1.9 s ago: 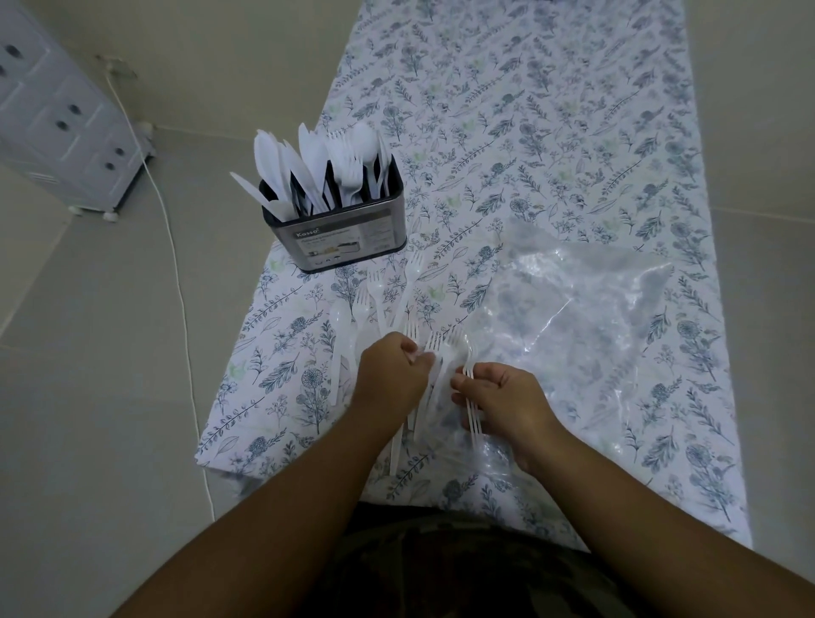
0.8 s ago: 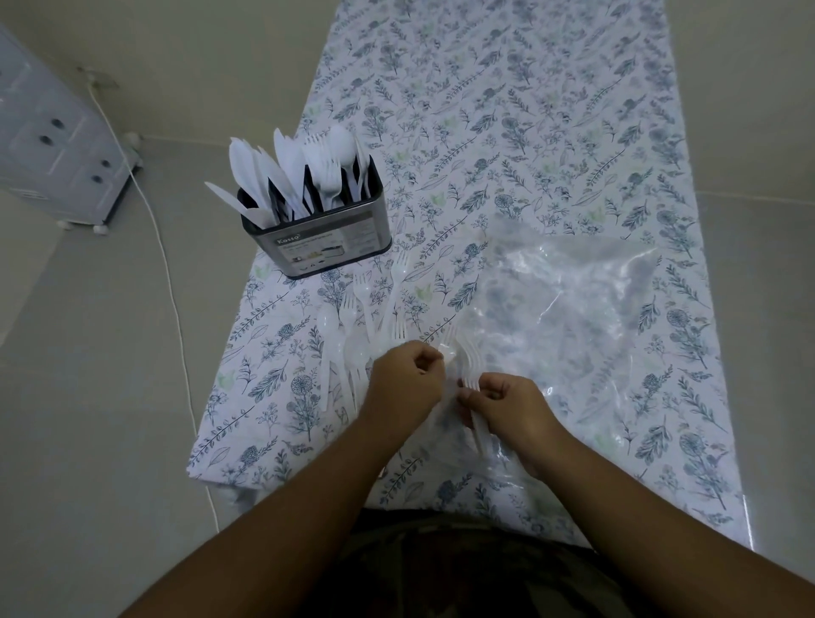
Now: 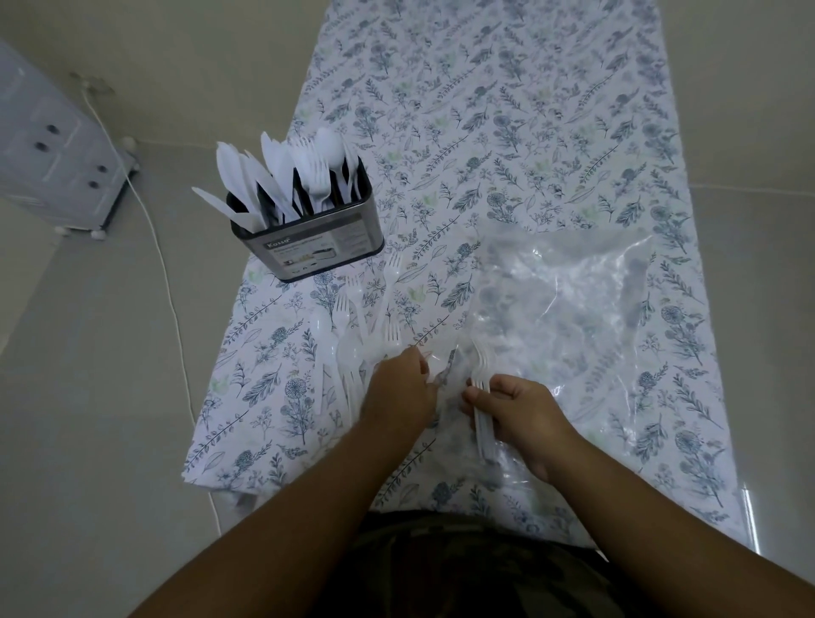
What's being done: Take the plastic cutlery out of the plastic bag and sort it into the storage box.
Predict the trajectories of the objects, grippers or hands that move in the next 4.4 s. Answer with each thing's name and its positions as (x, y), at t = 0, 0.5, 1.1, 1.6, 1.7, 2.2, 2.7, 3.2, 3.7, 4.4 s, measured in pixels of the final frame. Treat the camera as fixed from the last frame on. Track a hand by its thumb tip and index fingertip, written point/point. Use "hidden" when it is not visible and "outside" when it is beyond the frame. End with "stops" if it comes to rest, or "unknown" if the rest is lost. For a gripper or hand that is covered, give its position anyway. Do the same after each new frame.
bunch of white plastic forks: (483, 401) (451, 387) (438, 403) (446, 397) (446, 396) (452, 381) (421, 385) (434, 382) (448, 365) (421, 366)
left hand: (436, 378)/(427, 374) (441, 373)/(437, 358) (402, 384)/(408, 370) (403, 364)/(383, 355) (409, 355)/(386, 353) (414, 348)/(416, 369) (398, 365)/(404, 364) (402, 349)/(415, 346) (385, 292)/(387, 285) (408, 360)/(405, 339)
right hand: (466, 393)/(491, 405) (443, 377)/(457, 405) (429, 400)/(438, 414) (440, 394)/(444, 404) (439, 393)/(443, 405) (446, 373)/(447, 388) (413, 391)/(441, 402) (420, 382)/(446, 400) (438, 361)/(470, 373) (408, 362)/(435, 383)

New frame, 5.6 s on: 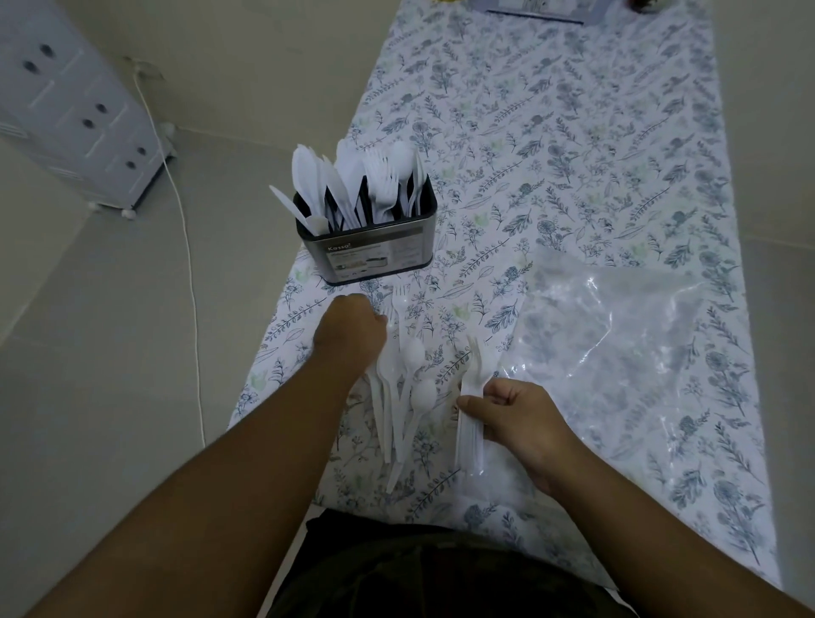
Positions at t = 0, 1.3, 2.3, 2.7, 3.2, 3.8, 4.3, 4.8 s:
bunch of white plastic forks: (471, 408) (470, 391) (480, 375) (474, 373) (473, 374) (472, 377) (464, 371) (434, 233)
left hand: (378, 310)/(368, 320) (452, 353)/(460, 352) (461, 362)/(468, 350) (456, 359)/(450, 342) (453, 361)/(455, 341) (490, 374)/(471, 360) (467, 371)/(464, 347) (432, 244)/(425, 211)
right hand: (460, 400)/(496, 414) (456, 393)/(491, 406) (473, 371)/(496, 395) (465, 369)/(462, 368) (459, 373)/(474, 396) (478, 391)/(473, 408) (464, 376)/(452, 390) (431, 245)/(417, 224)

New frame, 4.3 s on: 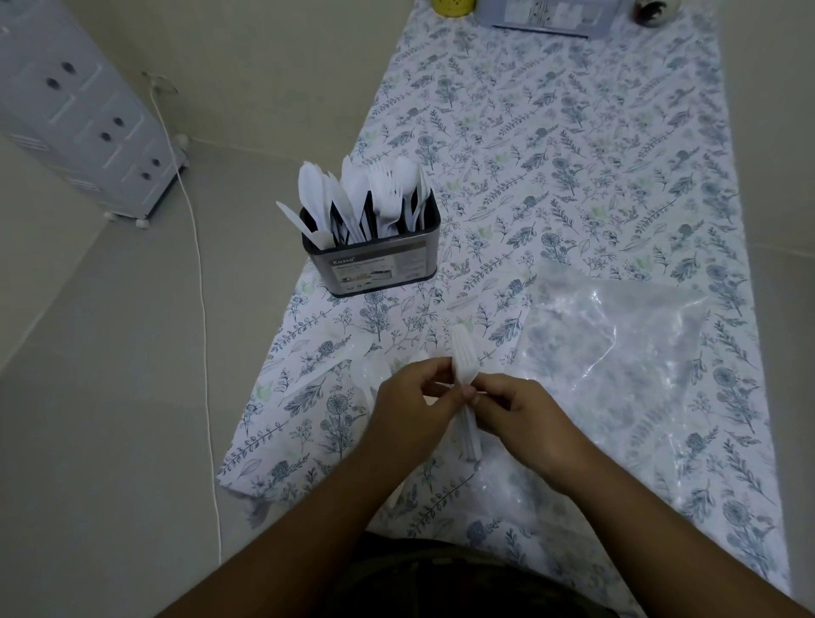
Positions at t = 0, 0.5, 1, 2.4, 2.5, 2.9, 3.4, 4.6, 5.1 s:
bunch of white plastic forks: (466, 386) (436, 250) (387, 183) (385, 211) stops
bunch of white plastic spoons: hidden (396, 408) (396, 408) (409, 396) (436, 403) (448, 409) (426, 406) (487, 422) (460, 416)
left hand: (469, 386)/(466, 362) (435, 261)/(427, 228) (384, 196)/(377, 165) (400, 396)/(397, 402) (364, 366)/(353, 375) (376, 369)/(372, 370) (415, 364)/(406, 356) (431, 393)/(433, 406) (447, 385)/(443, 397)
right hand: (467, 390)/(455, 404) (434, 261)/(420, 241) (394, 197)/(382, 173) (414, 374)/(403, 370) (434, 383)/(418, 379) (442, 393)/(431, 382) (432, 374)/(407, 369) (478, 403)/(466, 377) (460, 407)/(455, 370)

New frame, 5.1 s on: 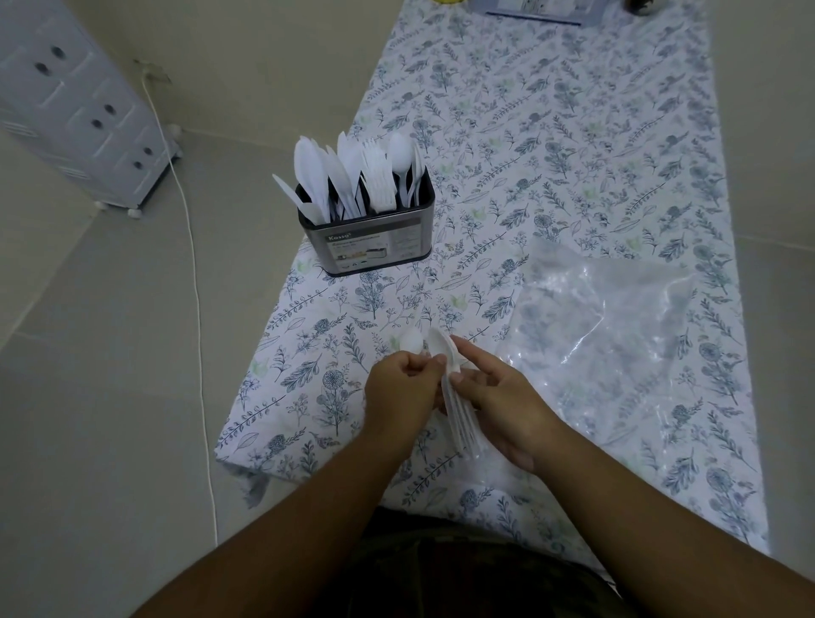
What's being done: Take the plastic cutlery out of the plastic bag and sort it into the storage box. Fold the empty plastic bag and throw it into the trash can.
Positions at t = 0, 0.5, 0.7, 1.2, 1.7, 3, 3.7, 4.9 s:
bunch of white plastic spoons: (453, 389) (458, 394) (466, 391) (457, 371) (455, 365) (411, 166) stops
clear plastic bag: (588, 377) (588, 377) (588, 377) (588, 377) (588, 377) (588, 377) (554, 426) (549, 419)
left hand: (441, 356)/(437, 368) (430, 362)/(425, 378) (425, 358)/(408, 351) (447, 354)/(445, 351) (448, 342)/(448, 339) (401, 161)/(393, 132) (545, 430)/(543, 377) (568, 398)/(563, 339)
right hand: (454, 378)/(449, 343) (443, 377)/(442, 343) (461, 375)/(454, 345) (455, 355)/(448, 323) (458, 347)/(448, 317) (425, 173)/(424, 154) (571, 466)/(585, 418) (586, 414)/(594, 377)

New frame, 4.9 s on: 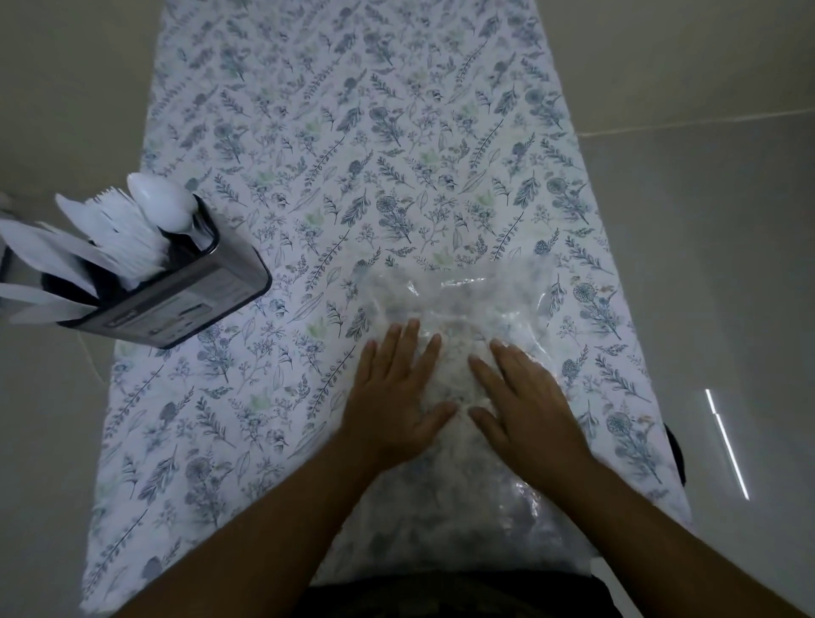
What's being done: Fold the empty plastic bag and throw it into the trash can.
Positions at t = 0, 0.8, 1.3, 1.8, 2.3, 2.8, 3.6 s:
clear plastic bag: (461, 408) (460, 405) (456, 414) (466, 451) (470, 451) (569, 457) (640, 479)
left hand: (450, 400)/(432, 335) (423, 399)/(416, 362) (369, 359)/(377, 372) (381, 411)/(371, 388) (440, 474)/(449, 424) (599, 505)/(608, 457) (652, 470)/(648, 451)
right hand: (474, 409)/(479, 361) (495, 423)/(493, 372) (548, 376)/(541, 376) (537, 406)/(542, 377) (556, 387)/(548, 390) (652, 504)/(670, 472) (647, 484)/(648, 485)

